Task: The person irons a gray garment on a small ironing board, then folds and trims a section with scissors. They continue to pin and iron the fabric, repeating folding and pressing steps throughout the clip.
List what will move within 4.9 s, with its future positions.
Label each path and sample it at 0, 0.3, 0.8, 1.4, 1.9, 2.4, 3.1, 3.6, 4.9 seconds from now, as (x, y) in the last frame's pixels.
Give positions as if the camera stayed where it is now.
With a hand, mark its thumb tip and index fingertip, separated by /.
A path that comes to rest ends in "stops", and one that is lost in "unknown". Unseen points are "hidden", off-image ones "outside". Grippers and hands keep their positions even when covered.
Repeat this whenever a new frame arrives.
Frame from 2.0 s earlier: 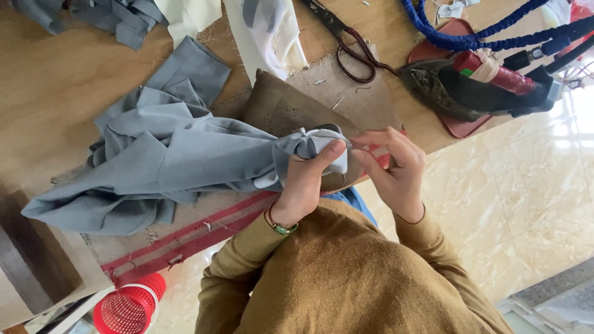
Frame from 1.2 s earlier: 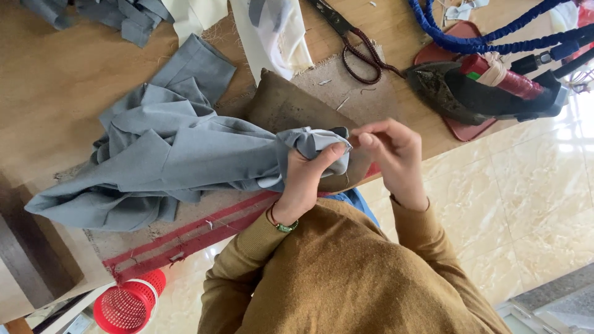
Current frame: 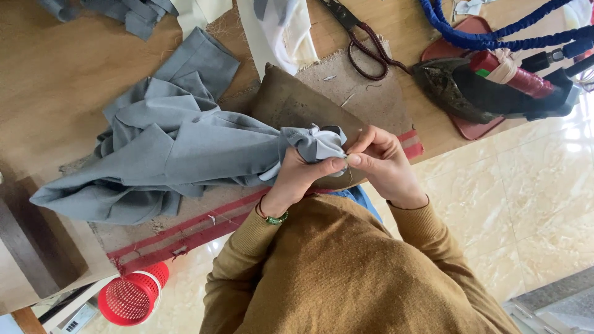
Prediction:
gray garment: (181, 155) (180, 157) (173, 157) (176, 156) (172, 157) (173, 160) (183, 163) (168, 184) hidden
left hand: (344, 158)/(341, 148) (353, 176)/(350, 167) (318, 199)/(309, 198) (298, 161)/(306, 161) (283, 162)/(302, 153) (307, 157)/(321, 146) (323, 181)/(321, 177) (315, 186)/(288, 160) (142, 205)/(75, 185)
right hand: (343, 158)/(348, 152) (351, 134)/(332, 126) (327, 183)/(320, 174) (318, 161)/(310, 159) (327, 172)/(318, 167) (342, 164)/(329, 156) (370, 149)/(362, 132) (343, 127)/(341, 118) unknown

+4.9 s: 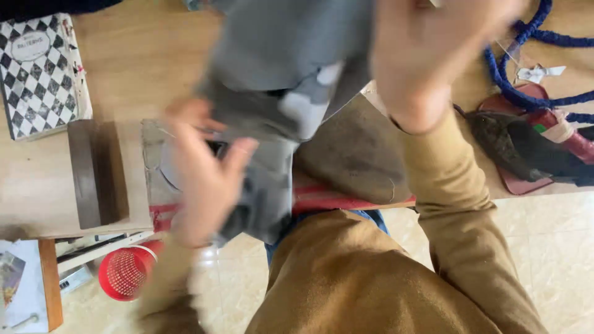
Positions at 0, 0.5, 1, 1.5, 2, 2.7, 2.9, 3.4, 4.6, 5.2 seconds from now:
gray garment: hidden (262, 149) (241, 103) (242, 105) (250, 140) (277, 121) (281, 119) (283, 115) stops
left hand: (249, 138)/(206, 108) (260, 215)/(257, 205) outside (285, 155)/(277, 158) (212, 152)/(206, 140) (384, 169)/(395, 154) (383, 169)/(389, 157) (384, 169)/(385, 156) (383, 171)/(394, 156) (383, 180)/(390, 159)

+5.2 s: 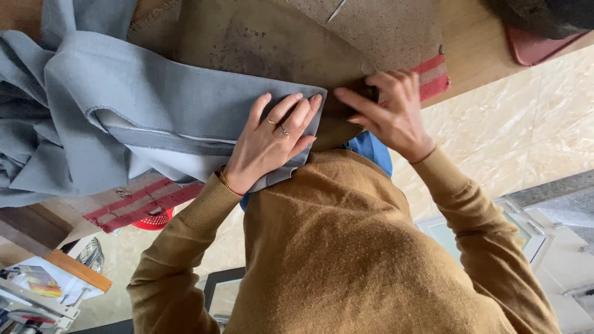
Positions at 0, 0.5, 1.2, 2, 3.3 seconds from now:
gray garment: (113, 113) (118, 112) (166, 121) (132, 135) (117, 144)
steam iron with red handle: (548, 16) (548, 16) (548, 16) (504, 54) (331, 61)
left hand: (315, 133)/(317, 100) (318, 129)/(320, 98) (307, 124)/(297, 83) (300, 116)/(293, 80) (214, 109)/(206, 102)
right hand: (349, 121)/(339, 94) (472, 78)/(473, 67) outside (530, 67)/(562, 8) (309, 137)/(314, 63)

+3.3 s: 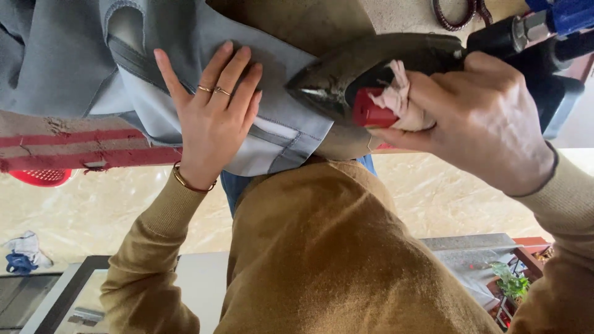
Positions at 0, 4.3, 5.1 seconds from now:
gray garment: (130, 70) (214, 51) (141, 35)
steam iron with red handle: (408, 88) (546, 92) (546, 92)
left hand: (258, 80)/(257, 70) outside (356, 124)/(359, 123)
right hand: (364, 147)/(403, 84) (410, 115)/(426, 92) (356, 133)/(361, 122)

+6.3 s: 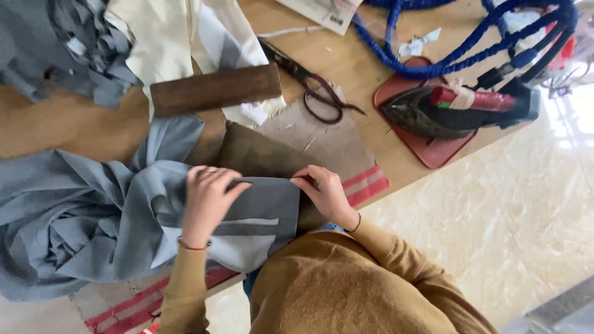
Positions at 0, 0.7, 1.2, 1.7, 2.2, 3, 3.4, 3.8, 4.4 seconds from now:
gray garment: (130, 223) (136, 219) (144, 201) (159, 192) (166, 191) stops
left hand: (247, 185)/(241, 179) (244, 319)/(244, 298) (281, 154)/(277, 144) (285, 146)/(285, 143) (302, 138)/(301, 138) (303, 141)/(300, 134) (298, 143)/(296, 145) (292, 144)/(291, 148) (293, 144)/(292, 149)
right hand: (293, 181)/(294, 177) (276, 128)/(259, 127) (283, 145)/(288, 129) (295, 151)/(303, 142) (303, 150)/(312, 141) (307, 146)/(308, 144) (303, 148)/(304, 148) stops

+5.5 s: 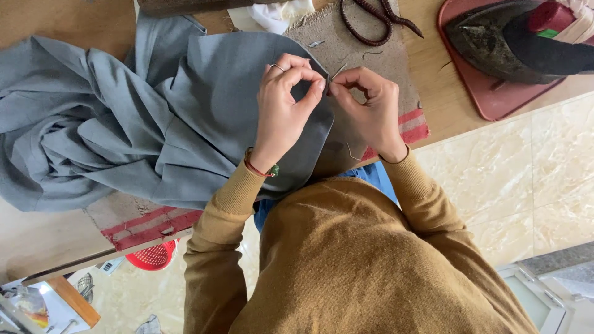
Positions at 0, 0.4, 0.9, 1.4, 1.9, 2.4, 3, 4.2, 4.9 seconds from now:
gray garment: (158, 123) (157, 122) (156, 123) (155, 124) (149, 127) (150, 131) (146, 133) (147, 134) (137, 139)
left hand: (321, 81)/(320, 86) (320, 84)/(319, 88) (318, 93)/(324, 84) (324, 105)/(324, 87) (314, 105)/(318, 99) (313, 124)/(318, 120) (325, 142)/(332, 139) (323, 128)/(327, 124) (244, 205)/(233, 191)
right hand: (334, 85)/(335, 88) (330, 88)/(331, 91) (325, 89)/(326, 91) (321, 92)/(322, 93) (319, 106)/(331, 76) (320, 136)/(331, 115) (327, 138)/(324, 135) (330, 128)/(332, 118) (313, 175)/(320, 167)

